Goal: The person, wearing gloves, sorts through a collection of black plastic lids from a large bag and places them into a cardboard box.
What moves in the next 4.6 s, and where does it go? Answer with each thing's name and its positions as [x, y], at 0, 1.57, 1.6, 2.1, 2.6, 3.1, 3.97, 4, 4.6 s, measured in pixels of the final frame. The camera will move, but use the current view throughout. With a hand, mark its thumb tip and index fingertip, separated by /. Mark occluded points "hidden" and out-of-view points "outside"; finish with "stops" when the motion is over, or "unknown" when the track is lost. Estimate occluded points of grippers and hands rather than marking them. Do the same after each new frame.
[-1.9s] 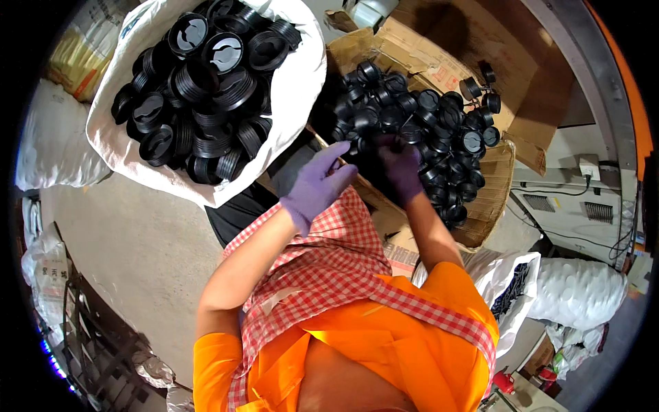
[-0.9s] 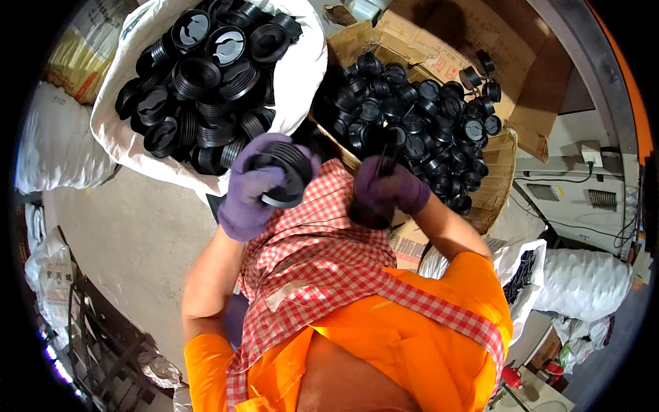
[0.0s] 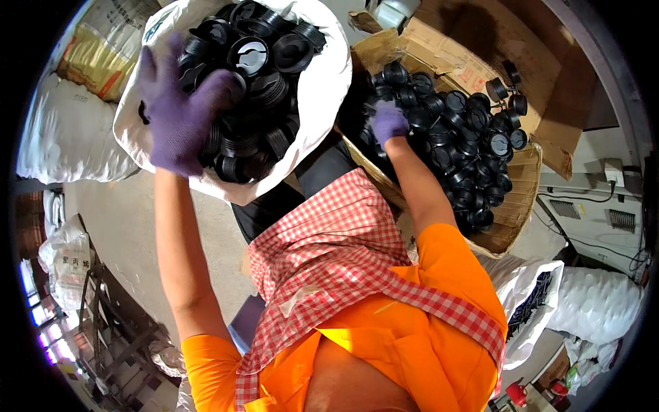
black threaded plastic lid: hidden [311, 218] [331, 218] hidden hidden hidden hidden hidden hidden
left hand: [225, 74]/[181, 36] [317, 219]/[327, 201] [331, 216]/[344, 195] [303, 170]/[321, 144] [216, 37]/[224, 20] [210, 69]/[213, 38] [345, 213]/[356, 196] [349, 213]/[361, 196] [372, 112]/[366, 105]
right hand: [373, 116]/[380, 109] [400, 205]/[389, 198] [400, 192]/[386, 184] [395, 134]/[402, 129] [544, 285]/[555, 299] [576, 226]/[580, 218] [454, 145]/[456, 147] [454, 147]/[454, 149] [424, 156]/[443, 128]

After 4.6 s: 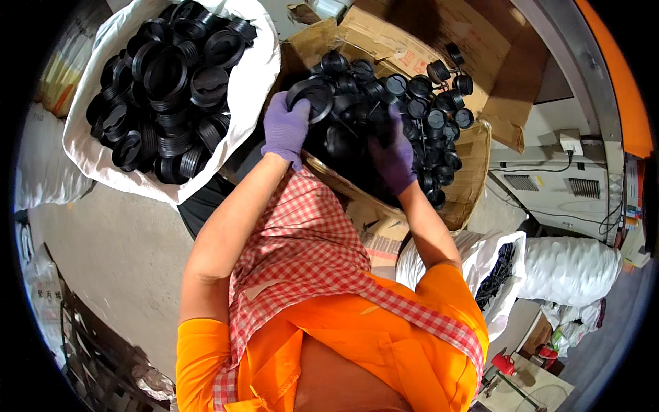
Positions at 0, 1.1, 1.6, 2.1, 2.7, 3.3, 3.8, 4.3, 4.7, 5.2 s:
black threaded plastic lid: [310, 100] [300, 188] hidden hidden hidden hidden hidden hidden hidden hidden
black threaded plastic lid: hidden hidden hidden [300, 161] [265, 172] hidden hidden hidden hidden hidden
black threaded plastic lid: hidden hidden hidden hidden [336, 218] [166, 78] hidden hidden hidden hidden
black threaded plastic lid: hidden hidden hidden hidden hidden hidden [412, 148] [300, 203] [297, 202] [284, 196]
left hand: [306, 101]/[301, 95] [284, 191]/[306, 161] [229, 104]/[208, 59] [297, 160]/[300, 151] [285, 192]/[290, 179] [163, 86]/[154, 49] [316, 164]/[313, 141] [290, 203]/[309, 182] [283, 193]/[297, 183] [294, 202]/[308, 164]
right hand: [363, 141]/[382, 111] [334, 155]/[329, 148] [370, 138]/[373, 135] [321, 169]/[315, 142] [336, 196]/[327, 204] [395, 155]/[395, 151] [418, 156]/[422, 145] [329, 186]/[314, 163] [315, 202]/[312, 194] [324, 166]/[310, 177]

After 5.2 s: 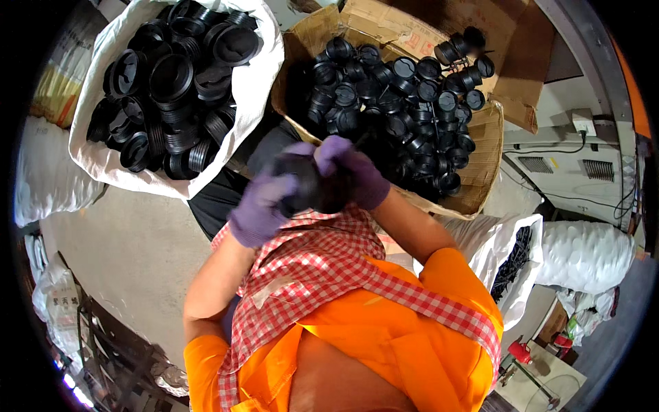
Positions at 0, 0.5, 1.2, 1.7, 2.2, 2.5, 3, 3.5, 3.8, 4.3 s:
black threaded plastic lid: hidden hidden [305, 143] [311, 192] [333, 182] hidden hidden hidden hidden hidden
black threaded plastic lid: hidden hidden [306, 91] [336, 188] [318, 160] [146, 59] [190, 64] [245, 75] stops
black threaded plastic lid: hidden hidden hidden hidden hidden hidden hidden [437, 123] [313, 170] [295, 190]
left hand: [305, 188]/[318, 149] [135, 53]/[119, 25] [305, 138]/[305, 125] [293, 192]/[318, 174] [318, 182]/[332, 151] [151, 57]/[138, 26] [198, 68]/[161, 27] [354, 158]/[339, 121] [313, 170]/[316, 147] [295, 192]/[304, 165]
right hand: [335, 151]/[321, 162] [396, 95]/[393, 89] [351, 159]/[348, 140] [331, 205]/[331, 201] [354, 134]/[351, 123] [435, 165]/[438, 161] [439, 171]/[441, 171] [443, 142]/[442, 133] [364, 153]/[359, 130] [335, 212]/[339, 215]

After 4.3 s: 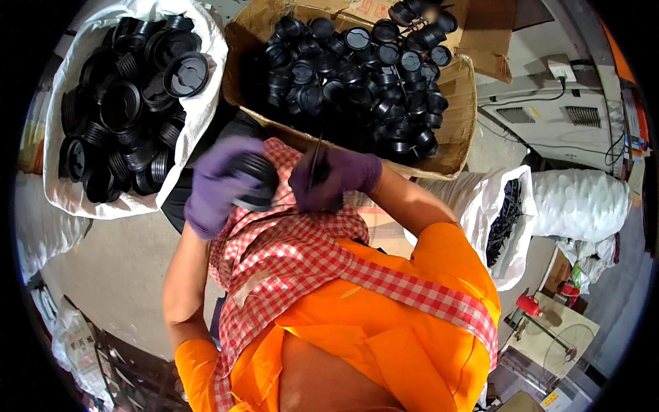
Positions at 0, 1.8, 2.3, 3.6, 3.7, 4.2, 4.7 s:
black threaded plastic lid: hidden [265, 150] [246, 171] hidden hidden hidden hidden
left hand: [254, 182]/[258, 153] [256, 154]/[272, 124] [271, 172]/[265, 133] unknown
right hand: [299, 195]/[306, 197] [300, 143]/[289, 126] [306, 151]/[294, 143] [515, 129]/[522, 120] [464, 100]/[469, 91] [320, 57]/[323, 37] [311, 43]/[312, 44]

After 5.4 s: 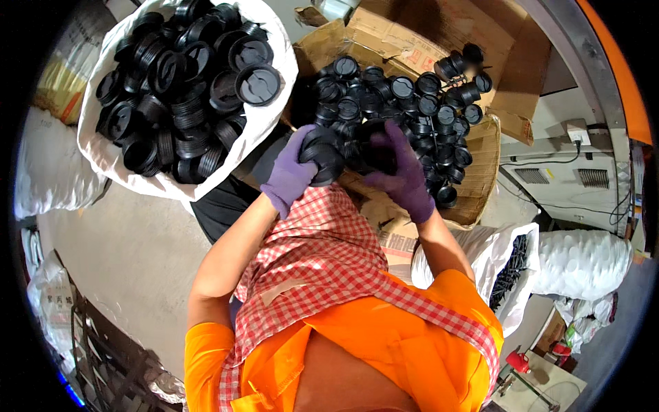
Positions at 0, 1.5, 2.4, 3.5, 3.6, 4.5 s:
black threaded plastic lid: [321, 157] [295, 228] hidden hidden hidden hidden
black threaded plastic lid: [375, 149] hidden [301, 176] [324, 196] [309, 160] hidden
left hand: [315, 168]/[316, 127] [296, 239]/[310, 212] [282, 156]/[324, 127] [309, 218]/[322, 209] [303, 203]/[320, 191] [120, 78]/[108, 61]
right hand: [365, 173]/[376, 135] [324, 214]/[326, 199] [299, 157]/[300, 149] [365, 132]/[370, 140] [387, 124]/[393, 134] [530, 191]/[532, 189]

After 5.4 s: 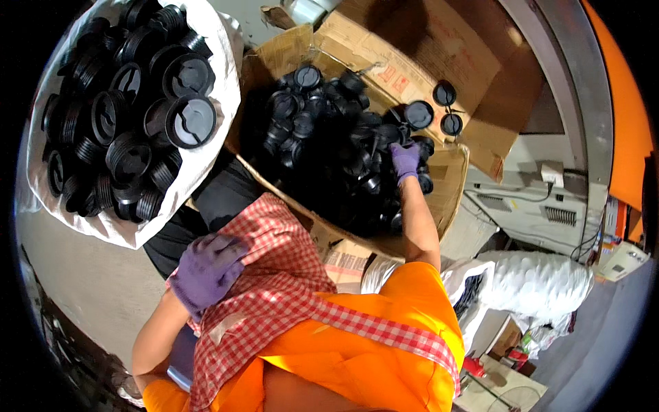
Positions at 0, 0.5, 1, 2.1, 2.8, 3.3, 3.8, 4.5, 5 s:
black threaded plastic lid: hidden [291, 181] [268, 216] [251, 302] hidden hidden hidden hidden hidden
black threaded plastic lid: hidden [300, 137] [288, 163] [322, 298] [237, 284] [231, 280] hidden hidden hidden
black threaded plastic lid: hidden [337, 141] [309, 202] [312, 318] [293, 294] [269, 265] [252, 243] hidden hidden
thin black plastic sprue: hidden hidden hidden [289, 250] [305, 245] [288, 305] [269, 213] hidden hidden
left hand: [236, 265]/[245, 247] [297, 195]/[287, 157] [260, 215]/[265, 187] [239, 322]/[256, 325] [226, 251]/[244, 209] [222, 291]/[254, 244] [255, 277]/[279, 270] [77, 84]/[68, 59] [129, 163]/[113, 115]
right hand: [391, 144]/[403, 143] [287, 207]/[289, 195] [300, 219]/[307, 177] [287, 320]/[292, 321] [275, 277]/[265, 274] [240, 271]/[238, 268] [257, 247]/[243, 235] [473, 280]/[485, 284] [409, 183]/[427, 165]

